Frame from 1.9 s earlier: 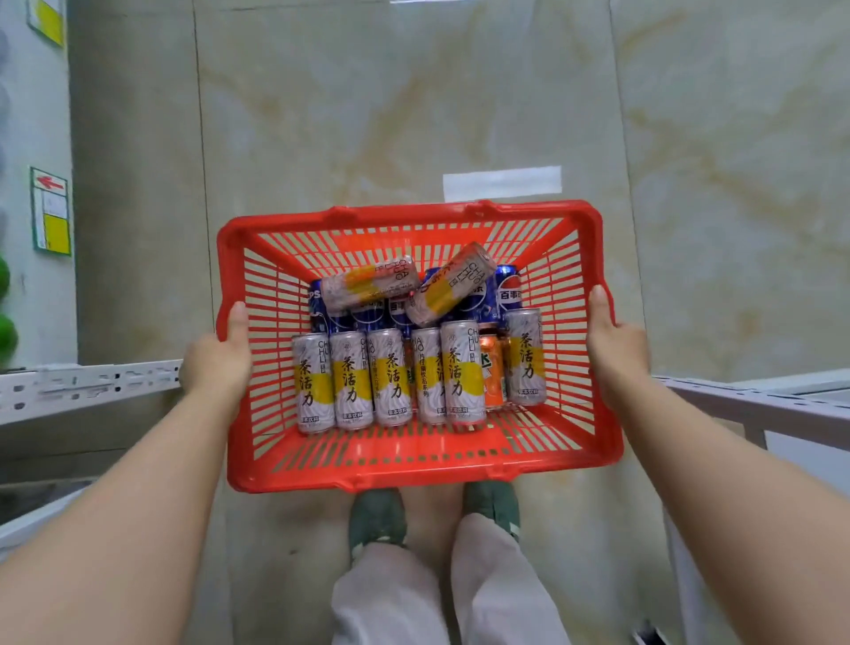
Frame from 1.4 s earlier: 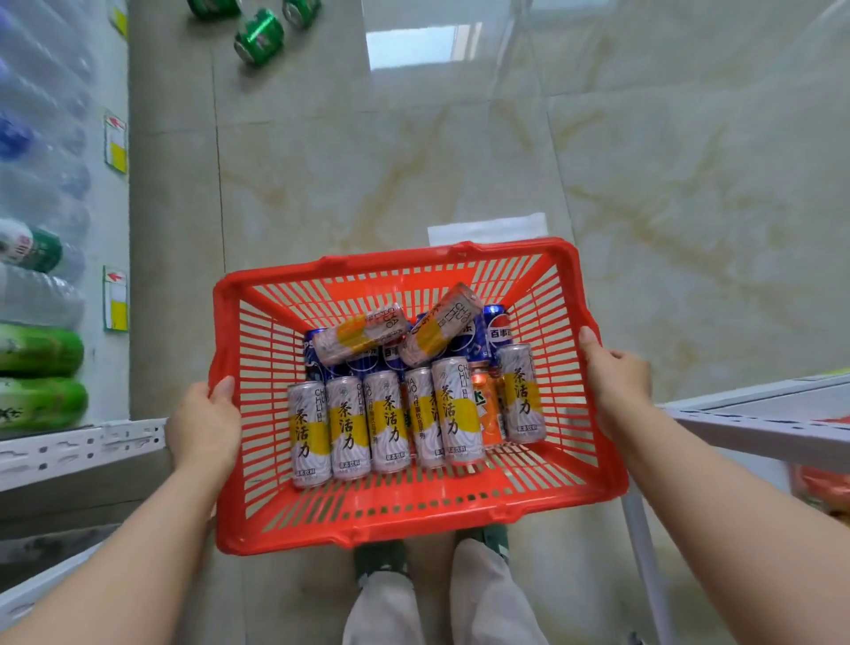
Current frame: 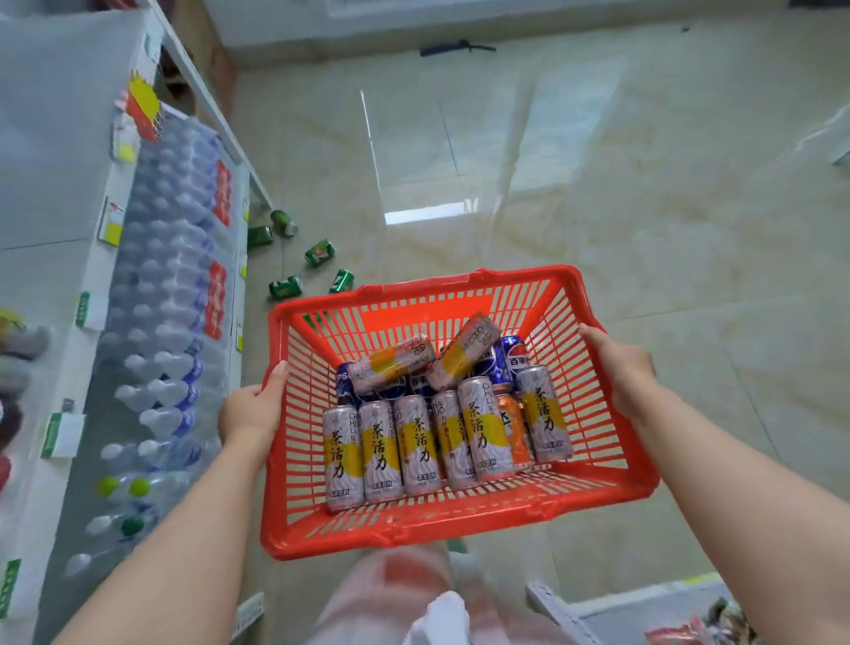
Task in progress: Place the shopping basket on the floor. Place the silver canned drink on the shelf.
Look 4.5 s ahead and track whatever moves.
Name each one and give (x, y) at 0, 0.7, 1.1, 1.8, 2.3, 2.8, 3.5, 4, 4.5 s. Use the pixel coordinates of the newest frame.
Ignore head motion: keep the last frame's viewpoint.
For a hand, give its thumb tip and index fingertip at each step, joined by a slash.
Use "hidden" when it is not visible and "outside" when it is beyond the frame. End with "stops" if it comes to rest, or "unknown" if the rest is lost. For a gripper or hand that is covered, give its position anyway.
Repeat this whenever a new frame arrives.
red plastic shopping basket: (452, 412) (459, 165) (448, 83) (362, 12) (338, 53) (343, 131) (340, 151) stops
left hand: (283, 357)/(285, 409) (336, 131)/(338, 172) (340, 61)/(344, 110) (273, 24)/(292, 47) (291, 88)/(314, 105) (315, 166)/(335, 175) (314, 182)/(334, 191) (283, 125)/(294, 127) (301, 120)/(307, 130)
right hand: (575, 321)/(579, 356) (548, 91)/(553, 131) (508, 12)/(518, 41) outside outside/(333, 7) (320, 86)/(330, 91) (320, 107)/(330, 110) (293, 79)/(300, 82) (298, 91)/(308, 97)

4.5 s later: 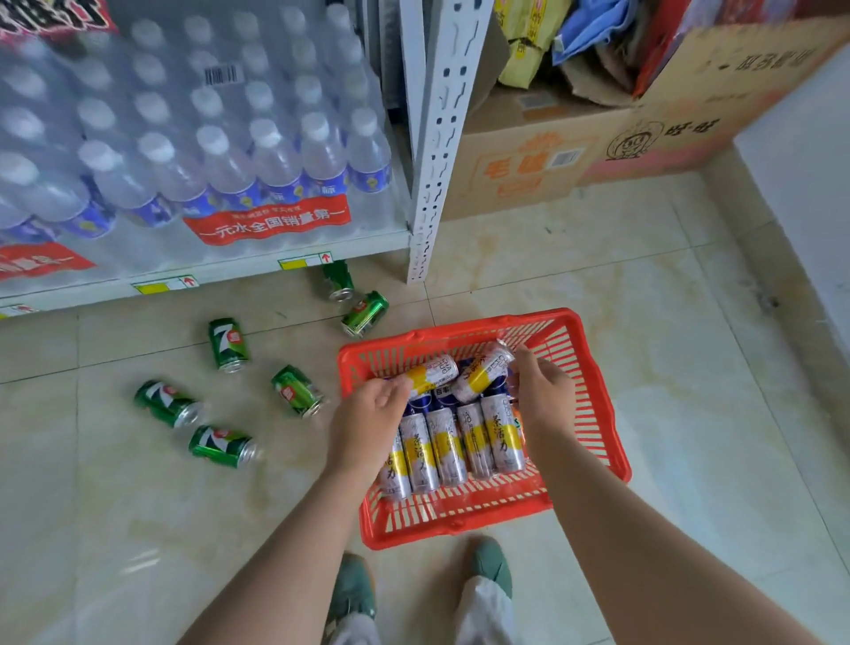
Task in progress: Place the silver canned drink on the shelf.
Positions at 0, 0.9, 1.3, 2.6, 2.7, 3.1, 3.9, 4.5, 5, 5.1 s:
silver and yellow drink can: (422, 378) (432, 371) (408, 299) hidden hidden hidden hidden outside outside outside
silver and yellow drink can: (482, 372) (489, 367) (533, 307) hidden hidden hidden outside outside outside outside
left hand: (409, 376)/(408, 386) (442, 387)/(421, 374) (440, 314)/(417, 302) unknown
right hand: (519, 346)/(512, 373) (482, 356)/(499, 353) (520, 289)/(538, 281) unknown

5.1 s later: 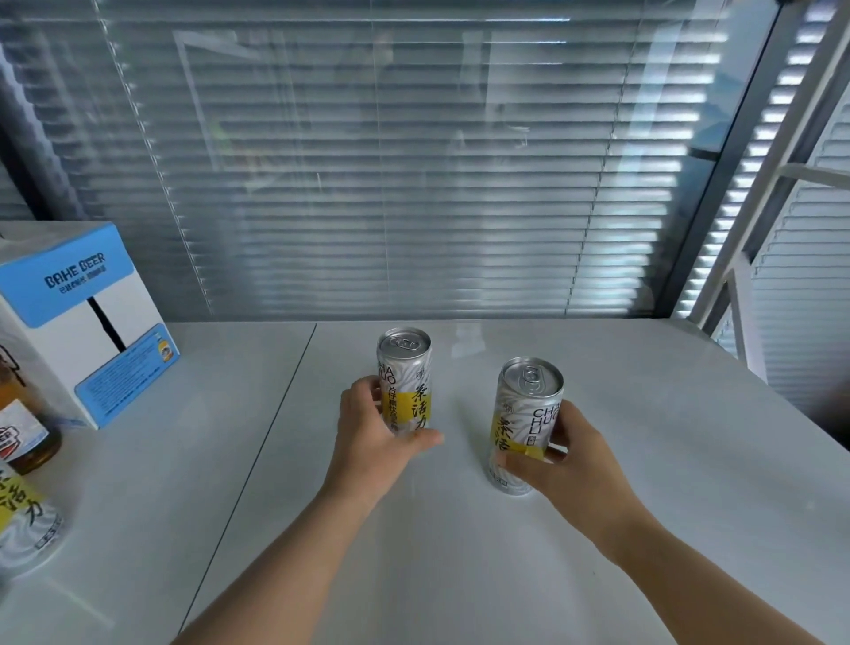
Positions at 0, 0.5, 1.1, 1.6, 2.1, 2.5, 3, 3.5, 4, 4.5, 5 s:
silver and yellow drink can: (405, 390) (396, 386) (370, 367) stops
silver and yellow drink can: (523, 426) (521, 422) (461, 369) (450, 363) stops
left hand: (433, 432)/(395, 384) (412, 418)/(385, 386) (384, 396)/(363, 367) (383, 395)/(364, 365) (381, 395)/(365, 362) (380, 397)/(365, 366) (372, 400)/(322, 353) (425, 427)/(438, 446) outside outside outside
right hand: (497, 460)/(516, 413) (497, 465)/(519, 418) (429, 402)/(468, 366) (429, 404)/(449, 364) (433, 403)/(448, 366) (432, 400)/(450, 364) (435, 399)/(484, 358) (594, 435)/(578, 460) unknown

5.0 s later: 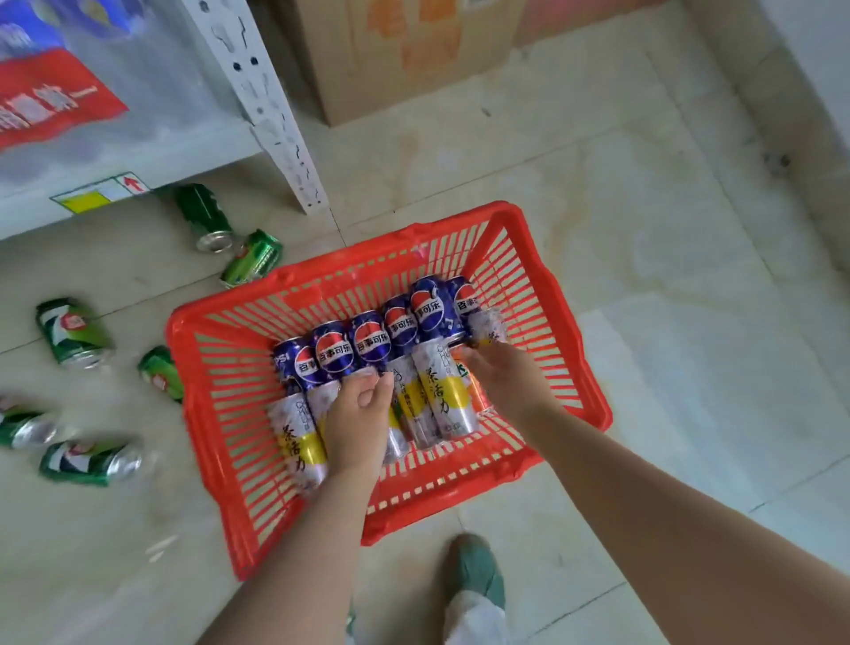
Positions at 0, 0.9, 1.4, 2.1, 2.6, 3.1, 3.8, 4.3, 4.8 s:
silver and yellow drink can: (414, 402) (418, 384) (103, 222) hidden hidden hidden hidden hidden hidden
silver and yellow drink can: (445, 388) (491, 359) (305, 141) hidden hidden hidden hidden hidden hidden
left hand: (390, 369)/(385, 373) (438, 376)/(408, 378) (166, 159)/(113, 150) unknown
right hand: (459, 344)/(463, 365) (480, 370)/(493, 355) (281, 190)/(330, 150) unknown

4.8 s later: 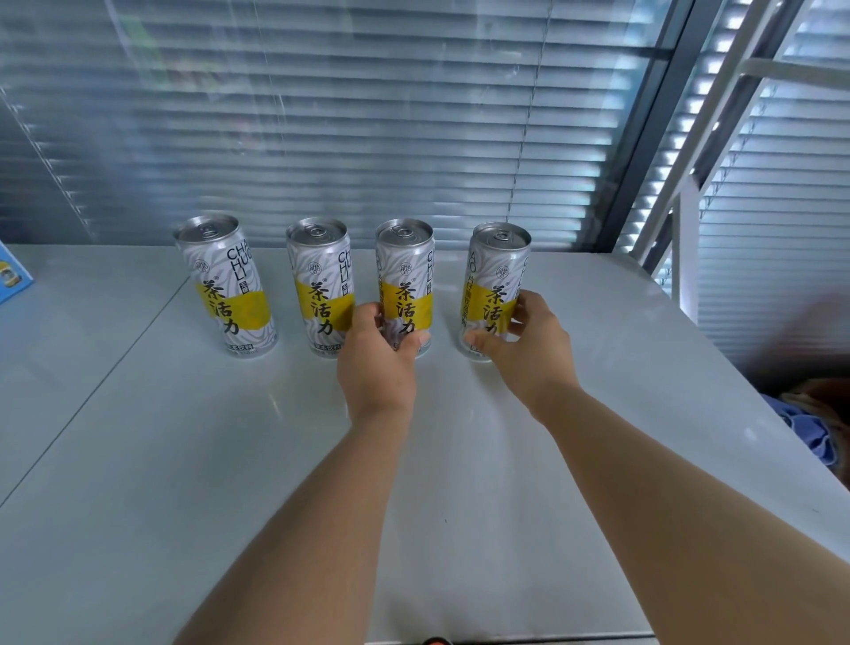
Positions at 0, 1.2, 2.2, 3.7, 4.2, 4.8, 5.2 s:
left hand: (425, 329)/(388, 311) (429, 328)/(386, 305) outside outside outside outside outside
right hand: (469, 331)/(499, 293) (471, 333)/(515, 286) outside outside outside outside outside

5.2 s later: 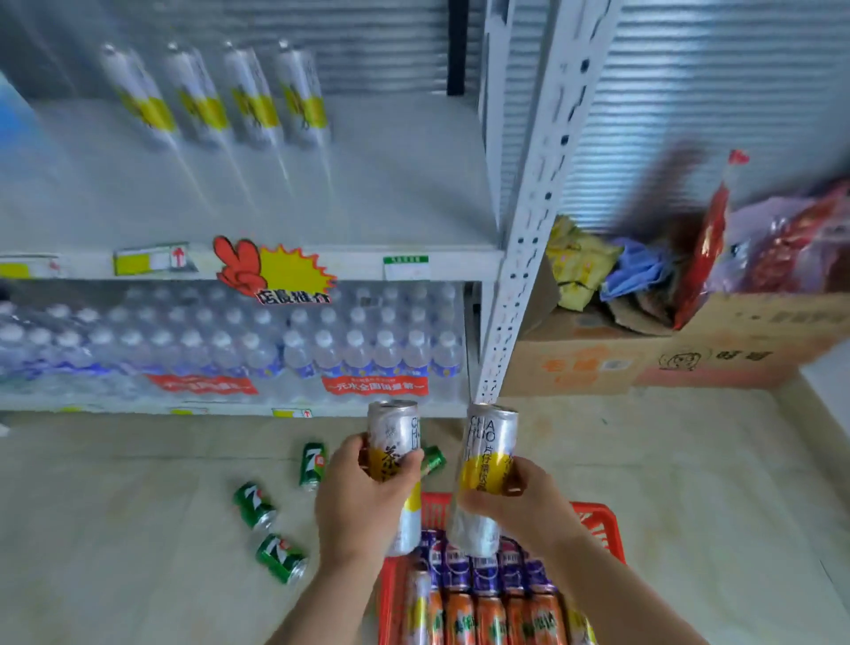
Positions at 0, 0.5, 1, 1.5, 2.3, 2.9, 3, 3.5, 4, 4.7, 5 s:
silver and yellow drink can: (394, 476) (129, 173) (82, 130) (109, 128) (124, 109) stops
silver and yellow drink can: (482, 479) (274, 198) (195, 113) (191, 132) (185, 113) (176, 116) (174, 115) stops
left hand: (418, 450)/(392, 456) (155, 136)/(132, 162) (107, 119)/(80, 126) (135, 135)/(101, 121) (143, 115)/(113, 101) (153, 147)/(132, 138) (149, 145)/(131, 137) (143, 158)/(115, 136) (140, 150)/(118, 132) (133, 144)/(110, 134) (144, 128)/(141, 129)
right hand: (459, 503)/(472, 480) (251, 236)/(283, 212) (185, 144)/(221, 129) (187, 161)/(216, 142) (181, 140)/(207, 118) (171, 144)/(195, 122) (172, 144)/(193, 118) (181, 148)/(198, 129) (181, 141)/(199, 124) (180, 134)/(222, 129) (210, 137)/(216, 148)

